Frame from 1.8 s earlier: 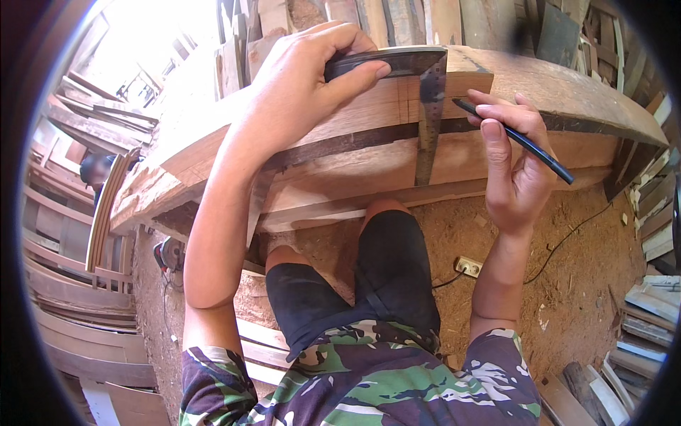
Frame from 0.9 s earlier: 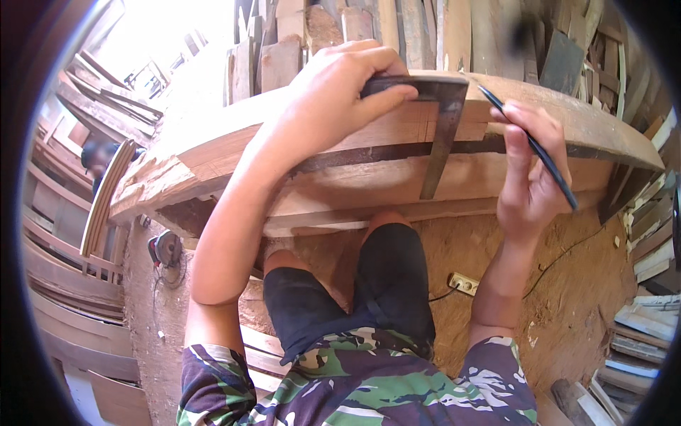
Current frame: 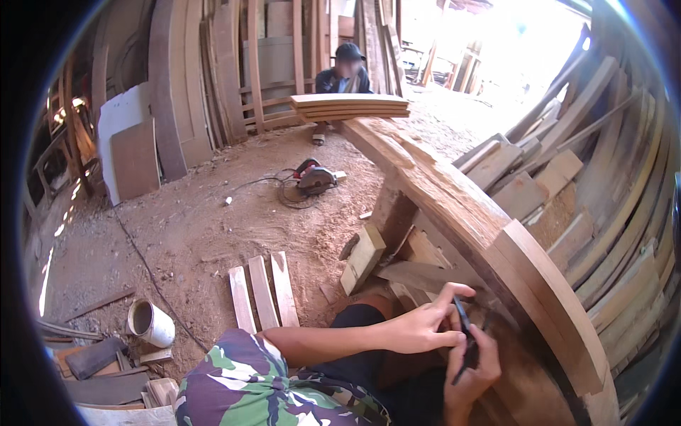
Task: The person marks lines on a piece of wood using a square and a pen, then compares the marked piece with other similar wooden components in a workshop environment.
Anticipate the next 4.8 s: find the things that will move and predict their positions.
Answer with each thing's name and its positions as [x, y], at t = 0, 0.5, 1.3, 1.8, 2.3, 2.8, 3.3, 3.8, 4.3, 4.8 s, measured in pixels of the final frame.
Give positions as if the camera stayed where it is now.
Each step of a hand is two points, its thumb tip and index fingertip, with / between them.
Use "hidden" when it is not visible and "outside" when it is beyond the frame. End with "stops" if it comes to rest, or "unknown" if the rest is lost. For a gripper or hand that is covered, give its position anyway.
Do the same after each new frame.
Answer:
black metal try square: [464, 325] [532, 287] [545, 294] [530, 265] [528, 264] [529, 263] [529, 262] [523, 269] [523, 266] [527, 262]
black pen: [466, 346] [602, 315] [598, 336] [587, 308] [587, 305] [585, 305] [584, 305] [586, 307] [478, 321] [483, 300]
left hand: [462, 339]/[472, 295] [508, 264]/[529, 230] [506, 259]/[525, 237] [507, 256]/[526, 237] [509, 258]/[527, 237] [509, 257]/[528, 238] [522, 248]/[537, 228] [556, 276]/[568, 275] [553, 268]/[562, 266] [552, 267]/[564, 265]
right hand: [464, 338]/[472, 329] [586, 301]/[594, 302] [584, 318]/[592, 326] [569, 288]/[580, 297] [568, 285]/[578, 294] [568, 286]/[578, 292] [567, 285]/[578, 292] [568, 286]/[579, 293] [474, 289]/[484, 295] [483, 271]/[491, 276]

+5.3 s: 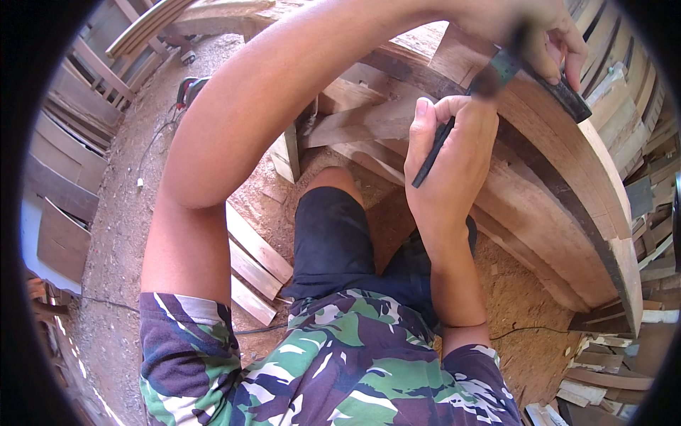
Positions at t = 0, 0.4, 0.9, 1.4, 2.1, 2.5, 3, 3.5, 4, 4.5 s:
black metal try square: [500, 70] [491, 66] [493, 69] [496, 63] [497, 69] [586, 167] [537, 277] [606, 167] [605, 176] [610, 189]
black pen: [439, 143] [442, 159] [442, 158] [446, 139] [440, 130] [492, 241] [595, 293] [626, 224] stops
curved wooden piece with pen marks: [559, 125] [559, 125] [559, 125] [559, 125] [559, 125] [559, 125] [559, 125] [536, 123] [540, 120] [550, 132]
left hand: [552, 74]/[565, 72] [541, 65]/[557, 65] [546, 68]/[558, 64] [547, 65]/[554, 65] [542, 78]/[553, 81] [559, 181]/[578, 181] [530, 225]/[558, 233] [571, 155]/[609, 154] [584, 190]/[612, 175] [594, 196]/[612, 182]
right hand: [417, 107]/[436, 113] [412, 136]/[429, 140] [411, 139]/[428, 144] [417, 107]/[436, 112] [414, 103]/[430, 112] [454, 215]/[490, 221] [576, 257]/[594, 268] [612, 216]/[624, 200] [605, 215]/[621, 199] [606, 220]/[621, 203]

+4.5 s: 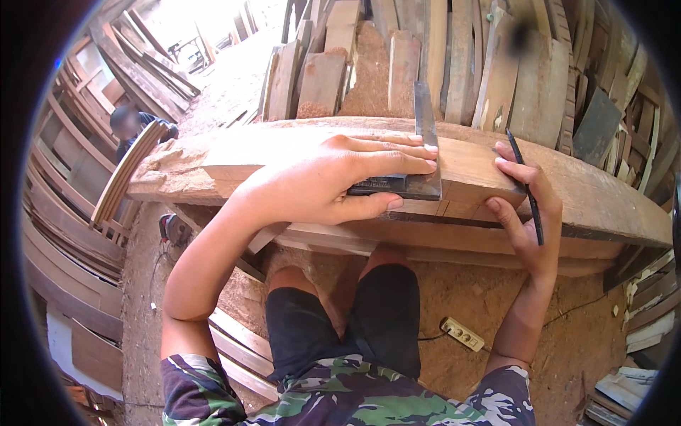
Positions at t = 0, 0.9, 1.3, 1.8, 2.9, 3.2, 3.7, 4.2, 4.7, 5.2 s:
black metal try square: [429, 174] [435, 179] [437, 180] [437, 180] [444, 181] [445, 180] [462, 181] [473, 185] stops
black pen: [528, 186] [524, 140] [502, 127] [526, 136] [513, 136] [522, 156] [553, 156] [553, 164] [552, 163] [526, 148]
left hand: [398, 202]/[432, 162] [400, 203]/[436, 163] [399, 202]/[434, 164] [405, 202]/[438, 161] [413, 203]/[443, 164] [413, 204]/[444, 163] [432, 205]/[462, 165] [445, 211]/[473, 169] stops
right hand: [487, 199]/[502, 162] [508, 133]/[495, 144] [470, 128]/[469, 139] [498, 133]/[491, 150] [482, 136]/[476, 144] [487, 153]/[483, 164] [540, 144]/[521, 142] [537, 153]/[518, 152] [535, 151]/[519, 151] [507, 142]/[503, 147]

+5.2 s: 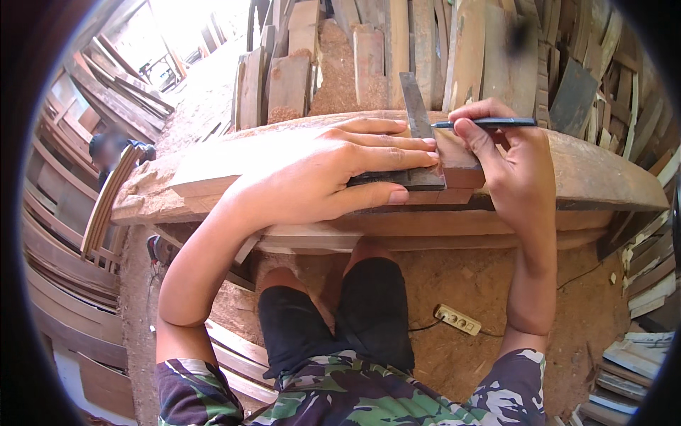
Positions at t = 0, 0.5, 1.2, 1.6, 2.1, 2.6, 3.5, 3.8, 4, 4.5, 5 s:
black metal try square: [432, 170] [429, 153] [344, 112] [342, 72] [448, 140] [417, 159] [403, 160] [390, 152] [370, 154] [377, 151] [380, 151]
black pen: [485, 122] [527, 155] [522, 188] [527, 152] [558, 158] [536, 184] [525, 252] [525, 241] [522, 246] [432, 249] [414, 233]
curved wooden piece with pen marks: [328, 160] [328, 160] [356, 132] [362, 131] [372, 123] [344, 157] [334, 167] stops
left hand: [404, 198]/[432, 153] [388, 194]/[423, 148] [330, 117]/[306, 102] [324, 91]/[300, 83] [404, 115]/[403, 103] [387, 144]/[373, 117] [361, 142]/[339, 123] [346, 138]/[321, 123] [329, 142]/[311, 128] [338, 142]/[317, 124] [339, 141]/[328, 117]
right hand: [463, 118]/[460, 124] [493, 154]/[498, 134] [492, 173]/[510, 137] [504, 142]/[498, 127] [565, 156]/[558, 132] [513, 170]/[520, 141] [526, 247]/[538, 199] [520, 233]/[526, 192] [519, 241]/[523, 200] [423, 239]/[437, 215] [407, 222]/[409, 201]

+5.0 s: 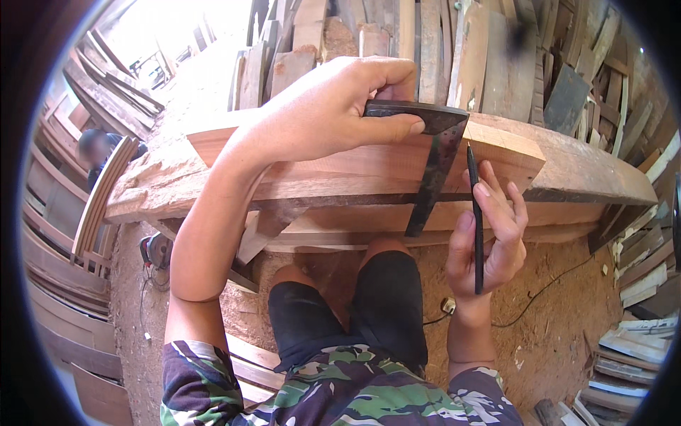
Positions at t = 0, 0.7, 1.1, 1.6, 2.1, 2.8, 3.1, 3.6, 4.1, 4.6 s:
black metal try square: [447, 142] [447, 142] [454, 141] [454, 141] [455, 143] [485, 151] stops
black pen: [478, 216] [466, 233] [478, 225] [479, 220] [476, 237] [507, 228] [507, 226] [504, 221] [502, 224] [502, 254]
curved wooden piece with pen marks: [368, 163] [368, 163] [373, 159] [373, 159] [373, 160] [390, 161] [391, 160] [391, 161] [392, 160] [384, 163]
left hand: [409, 129]/[394, 106] [417, 132]/[392, 106] [418, 128]/[400, 108] [423, 130]/[399, 110] [426, 132]/[399, 108] [459, 135]/[434, 112] [453, 134]/[433, 116] [455, 137]/[437, 116] [461, 140]/[442, 111] [460, 136]/[442, 111]
right hand: [467, 208]/[478, 187] [461, 216]/[463, 199] [470, 217]/[479, 198] [468, 209]/[481, 191] [469, 221]/[474, 205] [497, 218]/[511, 204] [496, 216]/[511, 199] [492, 210]/[507, 193] [490, 213]/[501, 197] [476, 241]/[496, 223]

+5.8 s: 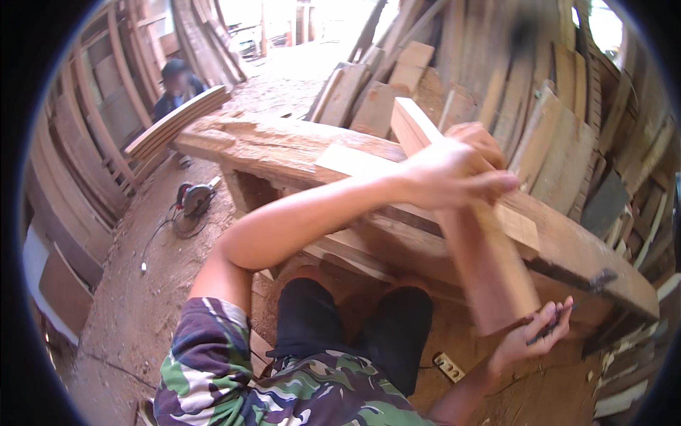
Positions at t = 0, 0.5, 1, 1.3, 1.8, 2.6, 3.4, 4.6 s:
black metal try square: [598, 288] [590, 283] [588, 281] [563, 253] [517, 212] [520, 209] [522, 210] [526, 212]
black pen: [547, 328] [545, 327] [541, 326] [528, 309] [497, 276] [524, 279] [525, 265] [528, 274]
curved wooden piece with pen marks: [463, 218] [438, 191] [456, 199] [443, 191] [446, 193] [457, 200] [459, 200] [463, 200]
left hand: [513, 191]/[495, 192] [437, 188]/[437, 162] [415, 176]/[432, 155] [428, 159]/[445, 132] [496, 185]/[495, 176] [496, 188]/[484, 175] [499, 191]/[486, 176] [506, 191]/[496, 181]
right hand: [555, 308]/[569, 300] [549, 308]/[566, 300] [537, 306]/[556, 301] [513, 287]/[538, 284] [478, 256]/[510, 250] [517, 266]/[535, 257] [517, 253]/[530, 242] [521, 268]/[536, 255]

